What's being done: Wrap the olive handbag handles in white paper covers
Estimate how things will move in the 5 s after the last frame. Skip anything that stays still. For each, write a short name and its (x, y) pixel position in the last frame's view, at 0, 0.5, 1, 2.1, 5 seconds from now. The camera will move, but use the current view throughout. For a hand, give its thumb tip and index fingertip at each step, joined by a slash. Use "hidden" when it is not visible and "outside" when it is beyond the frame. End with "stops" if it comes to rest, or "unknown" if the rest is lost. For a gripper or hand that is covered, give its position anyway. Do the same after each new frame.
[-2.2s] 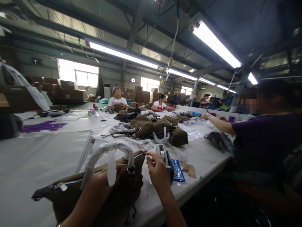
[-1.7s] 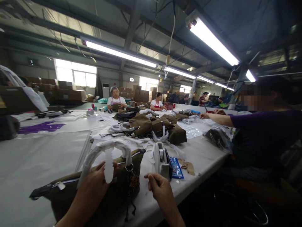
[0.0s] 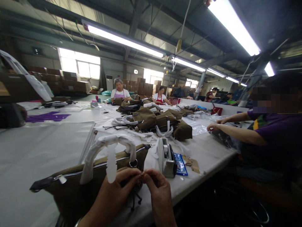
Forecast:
olive handbag with white-wrapped handles: (93, 187) (93, 187) (93, 187) (93, 187) (103, 184)
leopard-print bag charm: (138, 182) (137, 183) (137, 183) (135, 179) (124, 183)
left hand: (139, 177)/(142, 176) (138, 179)/(140, 180) (137, 177)/(139, 176) (123, 185)/(126, 178) (128, 175)/(124, 183)
right hand: (144, 175)/(143, 173) (141, 177)/(140, 179) (143, 176)/(140, 177) (134, 186)/(137, 176) unknown

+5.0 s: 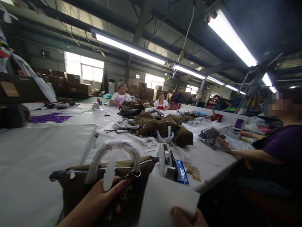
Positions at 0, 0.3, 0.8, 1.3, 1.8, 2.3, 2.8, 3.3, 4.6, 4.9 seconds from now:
leopard-print bag charm: (126, 189) (130, 189) (135, 196) (135, 199) (136, 201) (136, 195) (135, 191) hidden hidden hidden
white wrapping paper sheet: hidden (145, 214) (134, 207) (132, 208) (134, 211) (137, 211) (130, 208) (126, 209) (127, 198) (119, 212)
left hand: (131, 180)/(125, 189) (134, 183)/(131, 195) (140, 197)/(133, 211) (123, 207)/outside (133, 199)/(135, 202) (135, 201)/(137, 195) (135, 200)/(139, 199) (124, 192)/(130, 180) (123, 213)/(131, 196) (118, 193)/(121, 188)

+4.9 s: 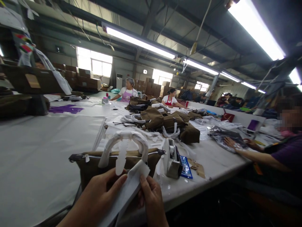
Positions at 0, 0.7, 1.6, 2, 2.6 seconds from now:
white wrapping paper sheet: (127, 192) (134, 189) hidden hidden (134, 183)
left hand: (128, 176)/(129, 173) (142, 188)/(141, 184) unknown
right hand: (142, 174)/(138, 190) (144, 171)/(146, 184) (178, 150)/(174, 156) (178, 164)/(175, 165) (173, 169)/(172, 173)

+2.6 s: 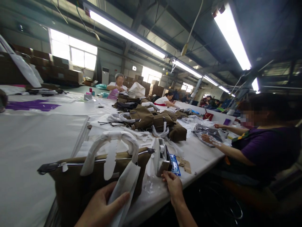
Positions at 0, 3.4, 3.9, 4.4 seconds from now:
white wrapping paper sheet: (124, 192) hidden hidden (117, 200)
right hand: (163, 170)/(163, 174) (169, 151)/(164, 156) (165, 169)/(164, 171) (135, 207)/(131, 218)

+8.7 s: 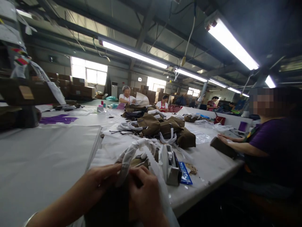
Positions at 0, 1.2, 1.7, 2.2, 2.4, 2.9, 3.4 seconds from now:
olive handbag with white-wrapped handles: (120, 195) (124, 190) (119, 197) (120, 193) (119, 194) stops
small brown hang tag: hidden hidden hidden (124, 205) (124, 208) (124, 210) (123, 211)
right hand: (131, 177)/(125, 173) (125, 199)/(117, 200) (122, 198)/(117, 200) (128, 189)/(125, 193) (130, 188)/(125, 192) (129, 189)/(125, 195) (129, 190)/(124, 195)

